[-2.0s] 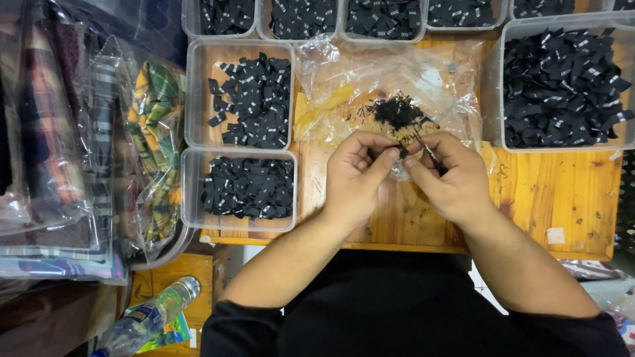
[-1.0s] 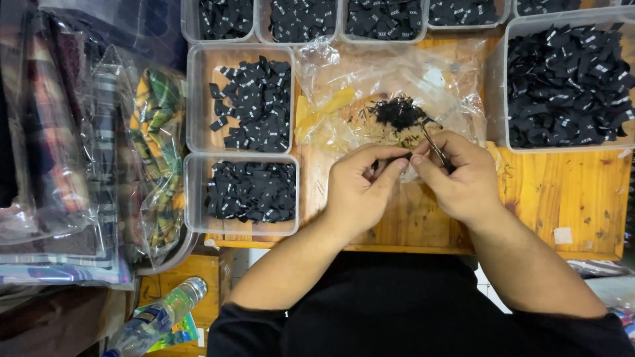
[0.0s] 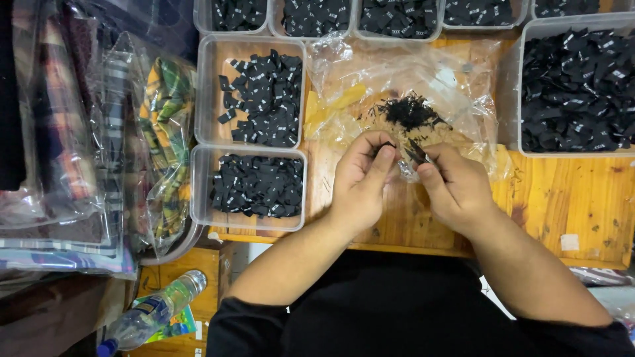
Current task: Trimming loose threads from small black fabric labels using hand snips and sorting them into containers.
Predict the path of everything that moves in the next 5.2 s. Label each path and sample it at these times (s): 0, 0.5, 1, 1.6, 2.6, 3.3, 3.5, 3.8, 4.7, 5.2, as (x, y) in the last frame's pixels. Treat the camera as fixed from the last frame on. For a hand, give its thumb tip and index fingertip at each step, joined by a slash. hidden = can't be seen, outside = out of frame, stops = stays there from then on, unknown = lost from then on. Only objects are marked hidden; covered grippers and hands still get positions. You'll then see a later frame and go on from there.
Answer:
black metal thread snips: (421, 156) (416, 159) (418, 161) (417, 162) (419, 162) (422, 156) (429, 152) (436, 160) stops
small black fabric label: (390, 146) (398, 149) (400, 150) (401, 153) (403, 154) (407, 151) (402, 149) (407, 163) (234, 14) (353, 153)
left hand: (389, 149)/(394, 146) (397, 152)/(403, 145) (401, 153)/(403, 146) (401, 151)/(398, 145) (402, 153)/(400, 145) (404, 151)/(403, 142) (392, 152)/(405, 141) (404, 163)/(409, 152) (235, 14)/(241, 1) (355, 161)/(380, 129)
right hand: (425, 158)/(415, 159) (417, 160)/(412, 163) (418, 159)/(413, 164) (418, 162)/(415, 168) (420, 162)/(414, 168) (428, 157)/(416, 165) (439, 153)/(421, 153) (430, 163)/(429, 138) (423, 166)/(431, 146) (425, 163)/(432, 146)

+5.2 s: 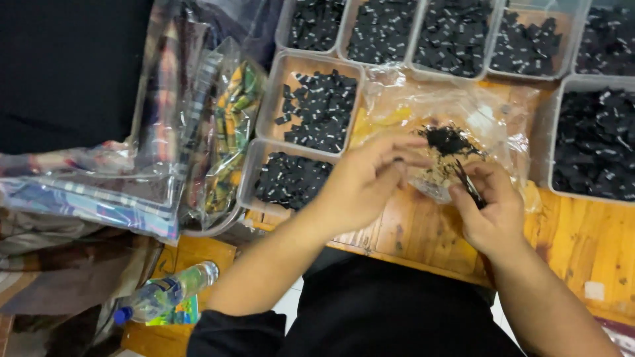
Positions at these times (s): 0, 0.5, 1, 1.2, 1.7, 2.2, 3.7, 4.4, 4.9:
black metal thread snips: (469, 185) (470, 187) (463, 195) (480, 186) (485, 179) (477, 187) (481, 185) (452, 191) (449, 191)
small black fabric label: (399, 160) (420, 181) (434, 194) (445, 187) (449, 180) (448, 187) (442, 174) (431, 173) (428, 174)
left hand: (400, 167)/(427, 142) (427, 184)/(439, 137) (438, 195)/(453, 130) (444, 196)/(447, 162) (442, 185)/(444, 179) (448, 188)/(449, 189) (438, 175)/(440, 167) (430, 171)/(432, 165) (427, 173)/(428, 169)
right hand: (457, 187)/(466, 173) (449, 187)/(454, 174) (443, 193)/(443, 186) (454, 183)/(455, 177) (456, 181)/(458, 173) (454, 185)/(455, 179) (471, 178)/(463, 169) (449, 193)/(442, 189) (445, 194)/(438, 194)

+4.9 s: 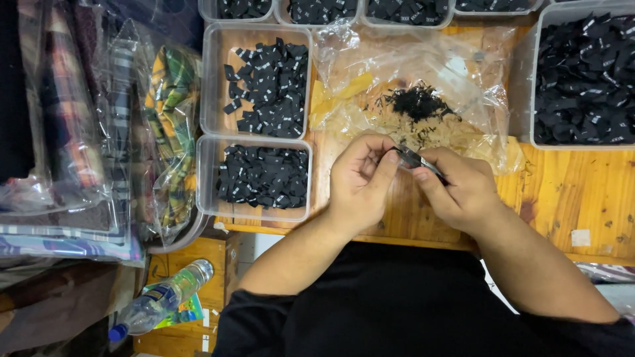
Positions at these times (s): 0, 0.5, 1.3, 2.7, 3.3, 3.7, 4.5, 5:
black metal thread snips: (422, 163) (422, 163) (422, 163) (455, 147) (456, 145) (450, 157) (458, 153) (455, 154)
small black fabric label: (395, 151) (396, 151) (399, 151) (423, 163) (423, 161) (418, 164) (426, 162) (424, 162)
left hand: (394, 150)/(395, 145) (397, 150)/(398, 147) (399, 152)/(400, 149) (425, 170)/(423, 147) (415, 164)/(418, 146) (411, 164)/(416, 142) (422, 167)/(421, 160) (418, 165)/(416, 153)
right hand: (418, 168)/(411, 167) (420, 166)/(415, 168) (423, 163)/(419, 173) (436, 156)/(433, 153) (438, 154)/(436, 152) (427, 160)/(427, 153) (437, 156)/(437, 152) (432, 157)/(433, 152)

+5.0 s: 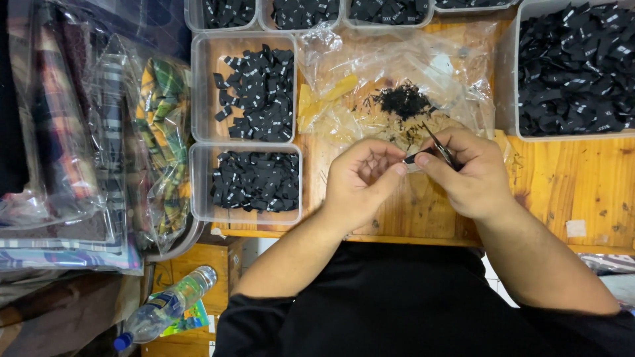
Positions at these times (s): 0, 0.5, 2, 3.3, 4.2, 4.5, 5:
black metal thread snips: (442, 150) (442, 147) (428, 155) (425, 156) (410, 156) stops
small black fabric label: (411, 159) (410, 156) (397, 158) (386, 150) (375, 140) stops
left hand: (404, 162)/(401, 151) (398, 157)/(397, 150) (397, 161)/(392, 153) (382, 152)/(381, 142) (374, 142)/(378, 135) stops
right hand: (419, 154)/(420, 149) (420, 151)/(421, 147) (410, 160)/(410, 153) (410, 156)/(406, 153) (401, 157)/(398, 160) stops

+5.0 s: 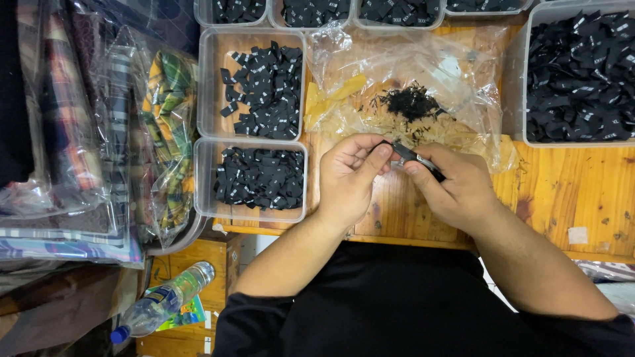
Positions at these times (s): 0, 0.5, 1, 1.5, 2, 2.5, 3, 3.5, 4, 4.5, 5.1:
black metal thread snips: (418, 160) (417, 160) (422, 159) (428, 155) (426, 157) (429, 157) (428, 158) (429, 160) (425, 158) (419, 160) (485, 164)
small black fabric label: (386, 143) (385, 143) (384, 140) (381, 136) (347, 149) (283, 54) hidden hidden hidden hidden hidden
left hand: (387, 145)/(388, 139) (386, 146)/(388, 139) (383, 143)/(388, 134) (363, 150)/(385, 127) (341, 153)/(354, 133) (279, 55)/(278, 52) (262, 47)/(268, 35) (257, 137)/(282, 126) (253, 60)/(256, 49) (257, 39)/(277, 17) (303, 88)/(315, 43)
right hand: (411, 157)/(408, 160) (410, 157)/(408, 162) (415, 154)/(410, 159) (419, 152)/(414, 152) (416, 155)/(415, 152) (417, 163)/(420, 149) (417, 165)/(422, 150) (419, 166)/(423, 151) (415, 165)/(419, 150) (411, 168)/(413, 151) (444, 180)/(463, 181)

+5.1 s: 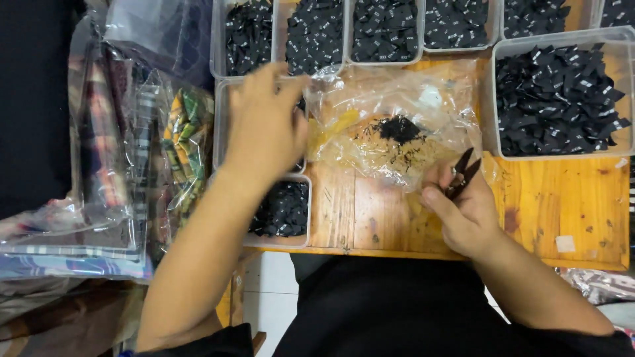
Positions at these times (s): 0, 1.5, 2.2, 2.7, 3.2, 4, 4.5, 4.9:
black metal thread snips: (460, 178) (573, 280) (523, 140) (524, 134) (596, 142) outside (604, 73) (563, 88)
clear plastic bag with thread clippings: (395, 126) (395, 126) (394, 129) (388, 131) (391, 131) (412, 118) stops
left hand: (301, 118)/(311, 81) (397, 208)/(406, 189) (380, 186)/(393, 180) (378, 184)/(384, 175) (385, 200)/(393, 184) (437, 183)/(442, 180) (431, 181)/(435, 176) (431, 182)/(439, 178)
right hand: (427, 194)/(443, 194) (627, 284)/(617, 271) (481, 143)/(508, 141) (478, 133)/(512, 139) (543, 125)/(571, 144) (610, 113)/(633, 107) (565, 92)/(608, 78) (534, 116)/(559, 96)

